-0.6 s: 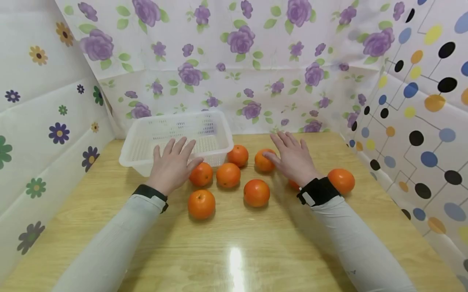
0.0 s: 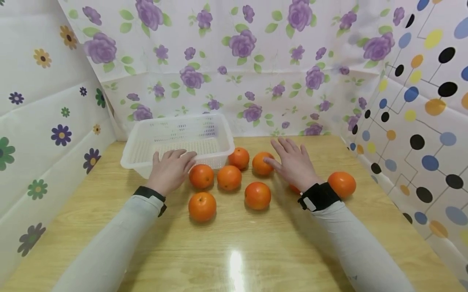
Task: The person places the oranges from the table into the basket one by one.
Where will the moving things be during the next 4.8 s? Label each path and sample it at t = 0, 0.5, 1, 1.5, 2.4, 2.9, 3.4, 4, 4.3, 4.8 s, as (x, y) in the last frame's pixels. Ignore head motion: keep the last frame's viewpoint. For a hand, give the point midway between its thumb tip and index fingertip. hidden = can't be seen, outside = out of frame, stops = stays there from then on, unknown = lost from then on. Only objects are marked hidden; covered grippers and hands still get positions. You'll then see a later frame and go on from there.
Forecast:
white plastic basket: (179, 144) (180, 144) (188, 143) (196, 143) (204, 142) (208, 141) (211, 142) (221, 142) (224, 143) (228, 143)
orange: (238, 158) (238, 158) (245, 159) (251, 160) hidden hidden hidden hidden hidden hidden
orange: (263, 164) (267, 162) (265, 164) hidden hidden hidden (277, 176) stops
left hand: (194, 157) (194, 157) (200, 158) (207, 158) (215, 159) (217, 156) (206, 154) (194, 159) stops
right hand: (265, 149) (266, 151) (258, 151) (242, 153) (239, 159) (243, 159) (248, 161) (258, 160) (260, 159) (264, 159)

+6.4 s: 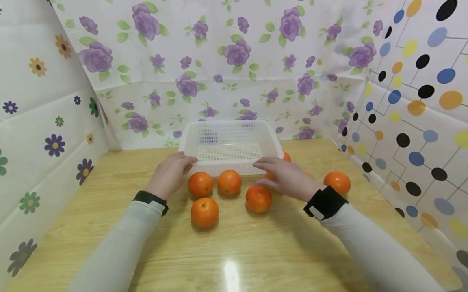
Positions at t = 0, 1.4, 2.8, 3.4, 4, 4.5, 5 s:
orange: (258, 199) (258, 199) (259, 198) (258, 194) (256, 186) (249, 178) (238, 163)
right hand: (252, 174) (247, 205) (252, 201) (250, 198) (248, 189) (241, 179) (230, 164)

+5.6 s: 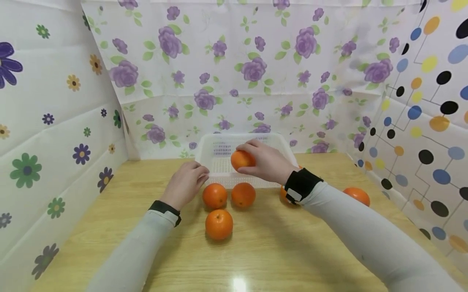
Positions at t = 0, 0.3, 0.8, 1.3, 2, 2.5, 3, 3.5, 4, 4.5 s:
orange: (243, 161) (239, 157) (234, 154) (229, 156) (219, 158) (216, 162) (217, 165) (216, 168) stops
right hand: (235, 161) (231, 156) (228, 154) (224, 155) (214, 156) (211, 161) (210, 163) (211, 166) (211, 169) (212, 170)

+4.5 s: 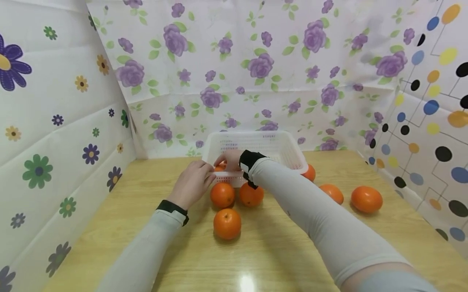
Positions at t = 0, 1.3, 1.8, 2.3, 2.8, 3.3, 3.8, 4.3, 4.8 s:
right hand: (218, 169) (220, 168) (221, 164) (224, 161) (228, 162) (230, 166) (232, 173) (230, 184) (228, 198)

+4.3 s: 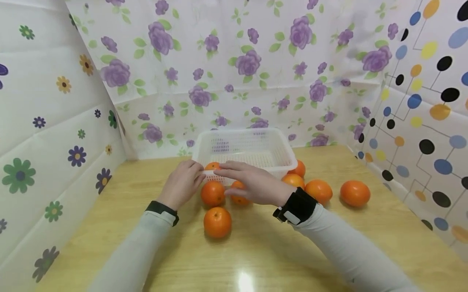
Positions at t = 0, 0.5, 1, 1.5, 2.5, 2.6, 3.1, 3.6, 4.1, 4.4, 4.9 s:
right hand: (218, 182) (216, 196) (211, 213) (210, 224) (210, 228) stops

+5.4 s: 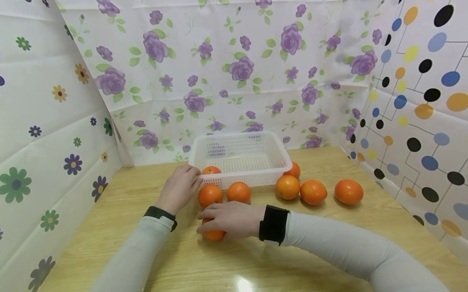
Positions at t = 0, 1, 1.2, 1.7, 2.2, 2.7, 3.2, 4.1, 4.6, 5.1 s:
orange: (214, 227) (214, 227) (215, 227) (215, 228) (216, 228) (217, 228) (217, 230) (217, 220) (217, 213) (217, 205)
right hand: (209, 232) (209, 233) (209, 233) (210, 234) (211, 233) (212, 234) (211, 234) (210, 225) (209, 218) (210, 208)

